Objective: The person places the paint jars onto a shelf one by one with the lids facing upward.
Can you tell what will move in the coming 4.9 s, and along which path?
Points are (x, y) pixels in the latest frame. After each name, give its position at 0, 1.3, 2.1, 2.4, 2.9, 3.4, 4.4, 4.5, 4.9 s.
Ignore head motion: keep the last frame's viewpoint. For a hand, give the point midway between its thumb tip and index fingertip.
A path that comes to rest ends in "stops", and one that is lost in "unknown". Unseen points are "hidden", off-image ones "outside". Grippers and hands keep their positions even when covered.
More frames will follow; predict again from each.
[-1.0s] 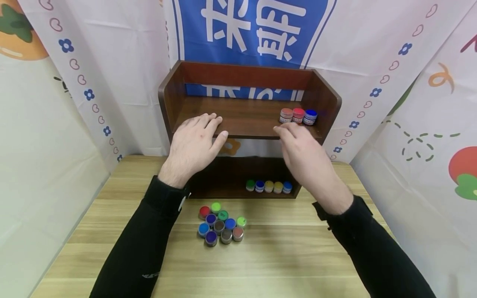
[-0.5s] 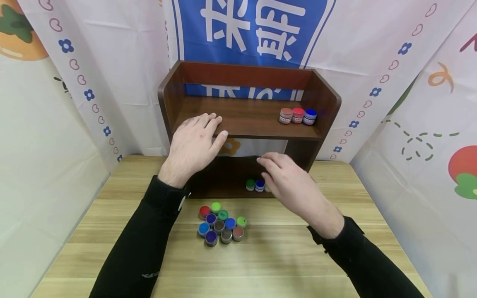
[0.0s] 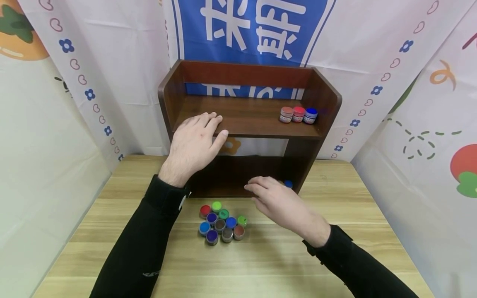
paint jar with lime green lid: (241, 222) (242, 221) (245, 223) (249, 225) (249, 224) (249, 221) (259, 185) (259, 181) (263, 169)
right hand: (242, 194) (233, 219) (238, 220) (240, 221) (239, 223) (242, 218) (252, 183) (252, 182) (257, 168)

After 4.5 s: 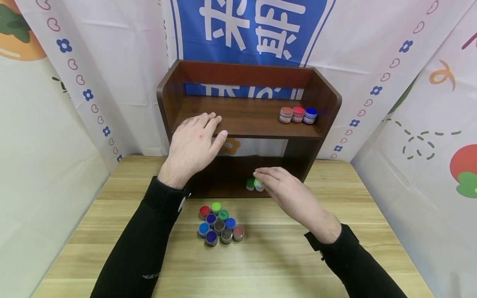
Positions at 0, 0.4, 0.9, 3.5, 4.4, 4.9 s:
paint jar with lime green lid: (259, 182) (263, 170) (268, 150) (273, 115) stops
right hand: (252, 182) (257, 169) (261, 149) (263, 111) (260, 117) (257, 135)

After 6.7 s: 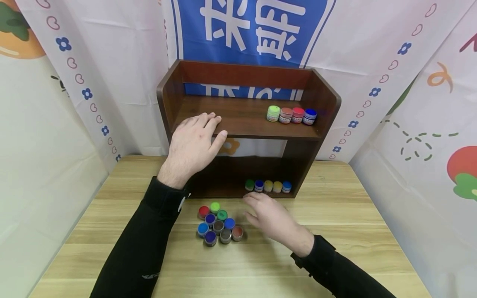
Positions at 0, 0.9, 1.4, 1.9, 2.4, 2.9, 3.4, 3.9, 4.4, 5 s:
paint jar with reddish-brown lid: (238, 233) (238, 233) (239, 230) (241, 230) (242, 228) (244, 215) (248, 194) (254, 171) (261, 147) (265, 122)
right hand: (236, 208) (230, 230) (229, 233) (231, 232) (231, 230) (234, 215) (238, 196) (245, 172) (253, 147) (255, 121)

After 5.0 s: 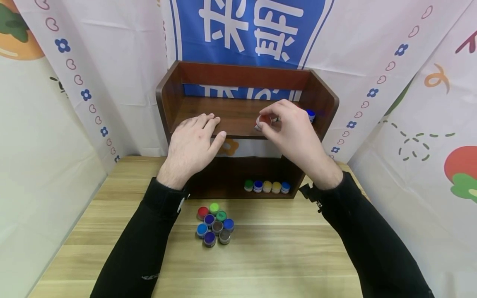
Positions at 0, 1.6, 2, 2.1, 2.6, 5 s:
paint jar with reddish-brown lid: (263, 123) (261, 108) stops
right hand: (254, 122) (250, 104) (251, 108) (251, 109) (251, 109) (221, 215)

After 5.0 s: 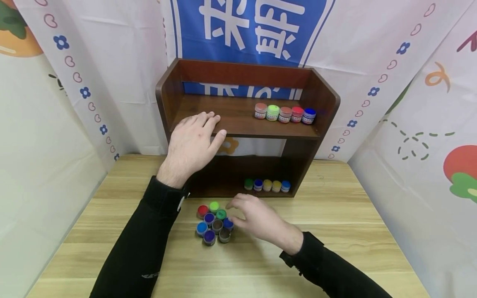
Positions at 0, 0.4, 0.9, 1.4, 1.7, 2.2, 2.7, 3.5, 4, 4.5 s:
paint jar with dark brown lid: (224, 236) (224, 236) (224, 235) (226, 238) (231, 240) (235, 239) (241, 220) (241, 191) (241, 181) (240, 181)
right hand: (221, 214) (217, 227) (214, 233) (217, 238) (221, 242) (224, 241) (229, 222) (232, 190) (231, 179) (231, 179)

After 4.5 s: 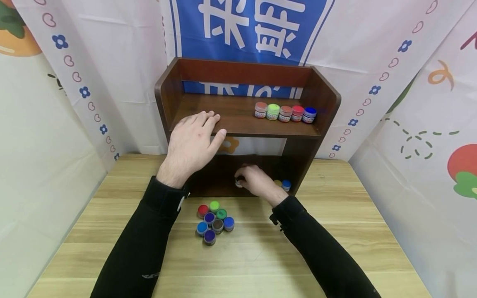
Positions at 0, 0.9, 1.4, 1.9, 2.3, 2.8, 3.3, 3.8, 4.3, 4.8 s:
right hand: (231, 179) (231, 178) (236, 169) (252, 147) (270, 134) stops

